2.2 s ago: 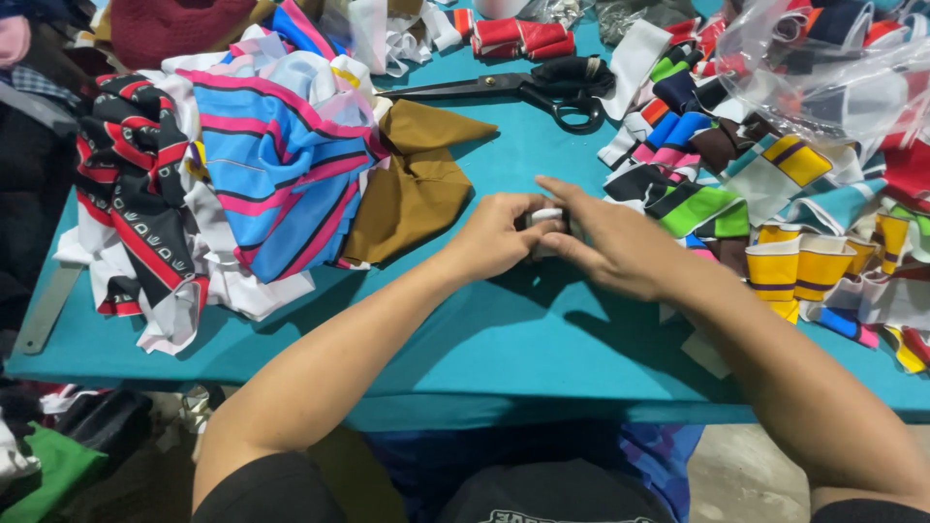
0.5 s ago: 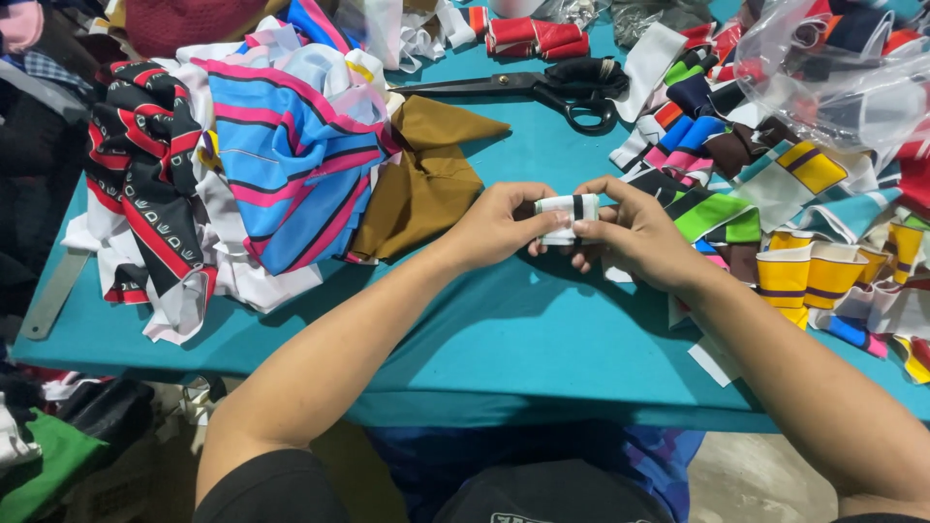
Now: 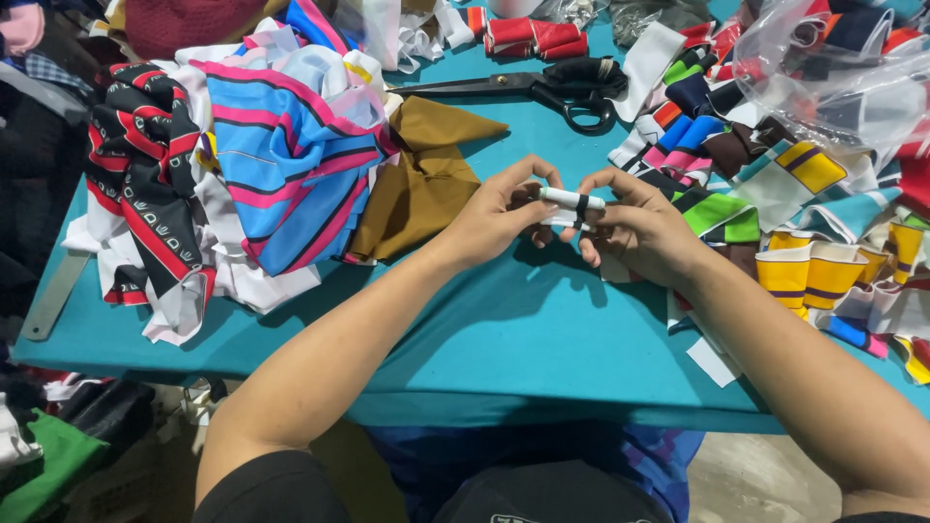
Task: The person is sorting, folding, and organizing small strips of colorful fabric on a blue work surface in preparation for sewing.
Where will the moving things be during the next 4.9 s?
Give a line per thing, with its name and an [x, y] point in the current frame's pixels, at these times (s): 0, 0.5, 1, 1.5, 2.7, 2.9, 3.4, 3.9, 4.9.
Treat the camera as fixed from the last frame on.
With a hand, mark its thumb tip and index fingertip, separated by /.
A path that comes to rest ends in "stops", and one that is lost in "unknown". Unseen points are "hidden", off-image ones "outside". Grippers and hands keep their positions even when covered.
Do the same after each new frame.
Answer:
white fabric roll with black stripe: [571, 208] [570, 213] [572, 201] [570, 195] [925, 119] [914, 93] [842, 44] [842, 44] hidden
clear plastic bag: [836, 76] [836, 76] [836, 76] [836, 76] [836, 76] [836, 76] [836, 76] [836, 76] [870, 33]
left hand: [553, 205]/[562, 191] [553, 204]/[559, 199] [566, 210]/[570, 191] [561, 201]/[562, 190] [709, 184]/[710, 167] [694, 196]/[697, 180] [704, 201]/[693, 193] [725, 238]/[746, 207] [699, 197]/[696, 187]
right hand: [590, 215]/[576, 194] [591, 211]/[574, 204] [574, 213]/[573, 197] [582, 204]/[579, 190] [882, 141]/[908, 176] [888, 73]/[910, 59] [704, 213]/[701, 165] [746, 142]/[711, 108] [912, 34]/[873, 40]

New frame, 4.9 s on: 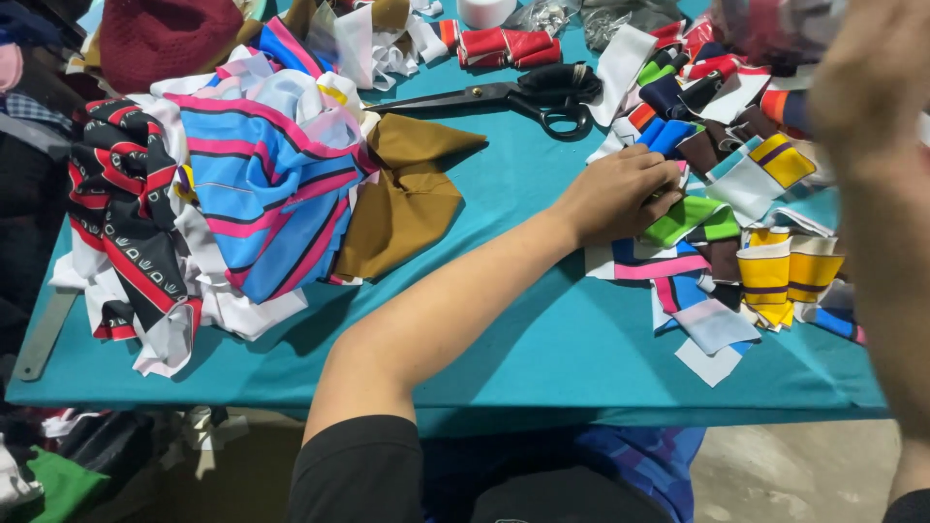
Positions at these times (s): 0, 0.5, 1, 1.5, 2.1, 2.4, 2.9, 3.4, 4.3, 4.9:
yellow strip with purple stripe and white ends: [777, 161] [777, 161] [777, 161] [777, 167] [777, 174] [776, 177] [759, 163] [750, 163] [572, 158] [649, 191]
clear plastic bag: [828, 29] [885, 35] [926, 32] [908, 55] stops
left hand: [676, 198]/[672, 187] [676, 200]/[673, 190] [671, 198]/[681, 170] [662, 182]/[667, 177] [678, 191]/[670, 183] [749, 204]/[727, 171] [699, 173]/[699, 172] [698, 164]/[691, 178] [438, 157]/[434, 194] [597, 210]/[585, 188]
right hand: [870, 27]/[834, 35] [740, 74]/[761, 45] [839, 31]/[829, 26] [782, 136]/[767, 81] [819, 104]/[787, 92] [807, 110]/[787, 101] [714, 169]/[728, 118] [755, 163]/[745, 156] [749, 140]/[747, 137] [689, 166]/[708, 127]

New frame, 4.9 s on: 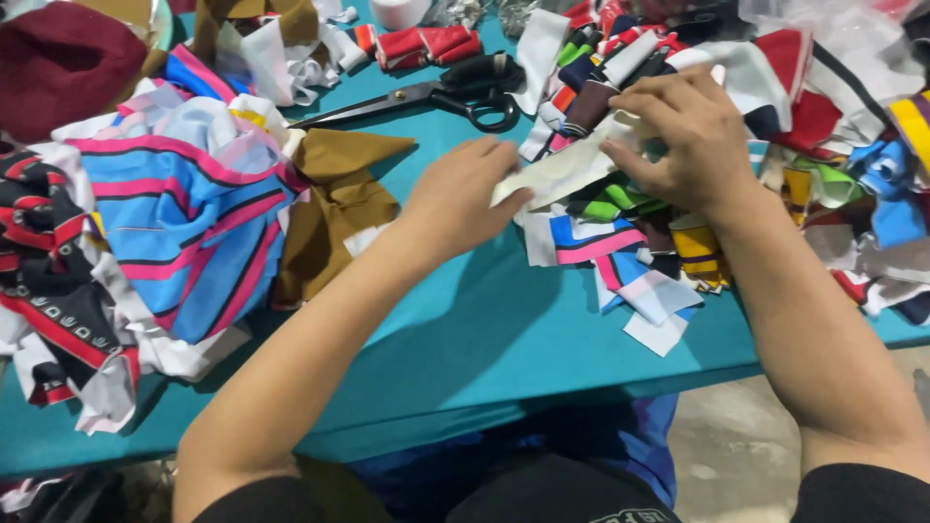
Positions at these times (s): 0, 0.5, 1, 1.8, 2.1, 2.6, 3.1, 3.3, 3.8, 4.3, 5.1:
yellow strip with purple stripe and white ends: [567, 170] [624, 137] [562, 196] [476, 174] [557, 143] [449, 163] [473, 189] [458, 189] [465, 191] [481, 205] [478, 218]
left hand: [527, 195]/[513, 175] [544, 161]/[530, 174] [486, 222]/[481, 250] [451, 176]/[476, 136] [536, 198]/[580, 136] [435, 183]/[430, 133] [438, 166]/[434, 147] [427, 167]/[422, 151] [439, 178]/[449, 173] [458, 190]/[473, 172] [445, 184]/[469, 174]
right hand: [609, 139]/[620, 99] [695, 96]/[669, 84] [628, 154]/[646, 98] [504, 224]/[517, 136] [550, 224]/[531, 126] [523, 204]/[517, 147] [543, 258]/[544, 225] [534, 227]/[514, 182] [525, 172]/[520, 139] [493, 212]/[492, 211] [501, 218]/[487, 202]

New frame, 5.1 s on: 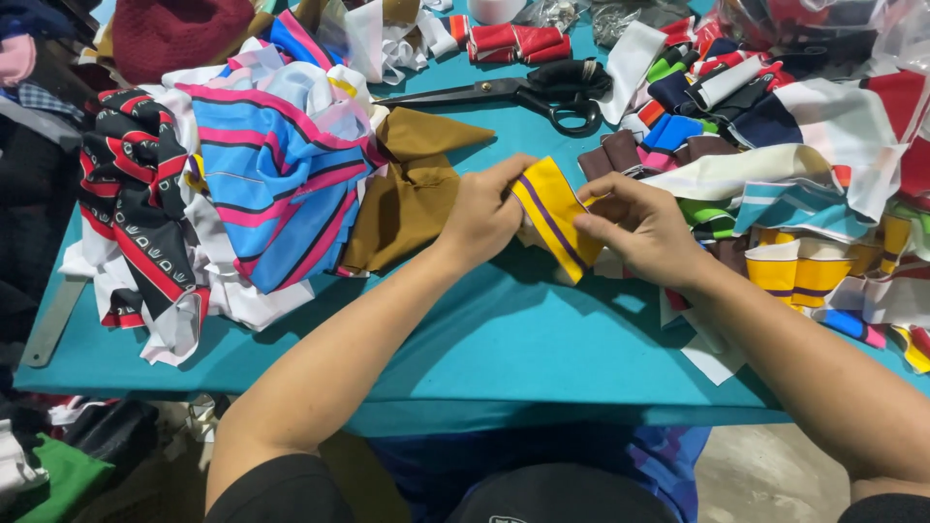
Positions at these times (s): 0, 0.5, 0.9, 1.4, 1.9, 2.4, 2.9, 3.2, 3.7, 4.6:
yellow strip with purple stripe and white ends: [555, 218] [556, 229] [547, 219] [550, 215] [566, 234] [548, 258] [488, 234] [491, 195] [493, 175] [519, 220]
left hand: [526, 180]/[552, 175] [534, 184]/[558, 166] [528, 177]/[552, 155] [496, 158]/[526, 131] [506, 218]/[554, 151] [571, 244]/[574, 234] [493, 200]/[502, 202] [489, 175]/[494, 171] [479, 131]/[480, 124] [511, 193]/[519, 201]
right hand: [579, 221]/[568, 204] [551, 237]/[561, 238] [559, 226]/[565, 229] [568, 239]/[559, 228] [591, 219]/[579, 237] [578, 242]/[568, 261] [575, 229]/[568, 231] [582, 225]/[565, 225] [577, 222]/[568, 216] [583, 220]/[576, 216]

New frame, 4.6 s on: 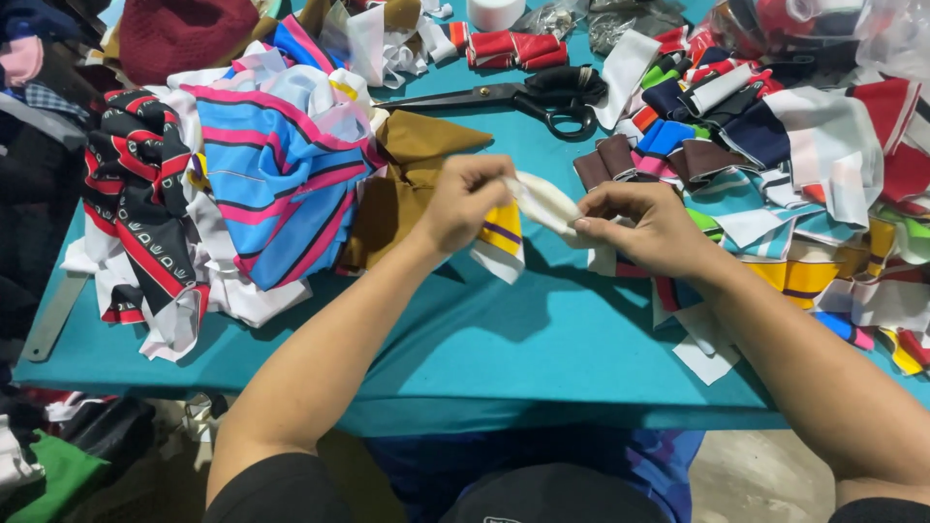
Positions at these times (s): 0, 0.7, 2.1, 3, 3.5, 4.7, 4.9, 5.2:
yellow strip with purple stripe and white ends: [516, 221] [533, 256] [535, 197] [524, 223] [560, 202] [571, 214] [569, 209] [529, 193]
left hand: [509, 194]/[516, 202] [538, 231]/[537, 243] [507, 193]/[505, 192] [495, 199]/[522, 188] [525, 217]/[523, 206] [575, 222]/[581, 192] [557, 205]/[557, 192] [525, 175]/[525, 176]
right hand: [578, 221]/[571, 218] [563, 246]/[557, 223] [585, 207]/[580, 208] [580, 214]/[579, 185] [623, 192]/[599, 146] [583, 209]/[584, 148] [579, 222]/[583, 150] [596, 198]/[602, 182]

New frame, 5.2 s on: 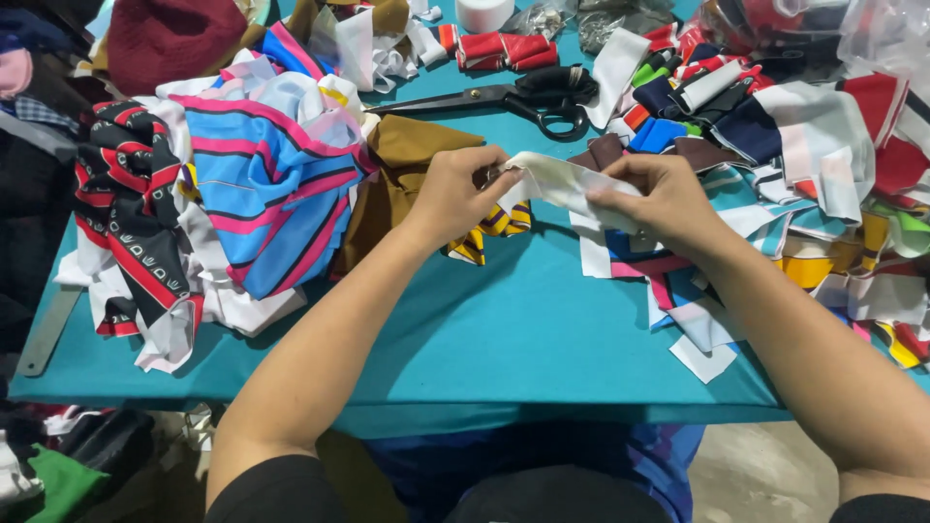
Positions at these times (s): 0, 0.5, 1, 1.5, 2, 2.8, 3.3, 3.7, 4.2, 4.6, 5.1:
yellow strip with purple stripe and white ends: [520, 192] [513, 192] [521, 182] [539, 203] [542, 216] [579, 175] [568, 232] [593, 240] [627, 223] [649, 221] [654, 223]
left hand: [515, 174]/[515, 175] [508, 196]/[515, 172] [489, 203]/[490, 187] [557, 210]/[564, 209] [557, 205]/[555, 193] [475, 229]/[480, 224] [361, 273]/[368, 277] [413, 273]/[411, 267] [435, 262]/[435, 252] [495, 287]/[510, 253] [595, 298]/[631, 234]
right hand: [588, 196]/[593, 179] [617, 146]/[622, 140] [649, 130]/[648, 128] [569, 191]/[572, 187] [573, 202]/[560, 208] [739, 100]/[727, 101] [786, 161]/[794, 158] [804, 168]/[811, 165] [844, 149]/[859, 144] [861, 134]/[864, 134] [846, 145]/[859, 138]

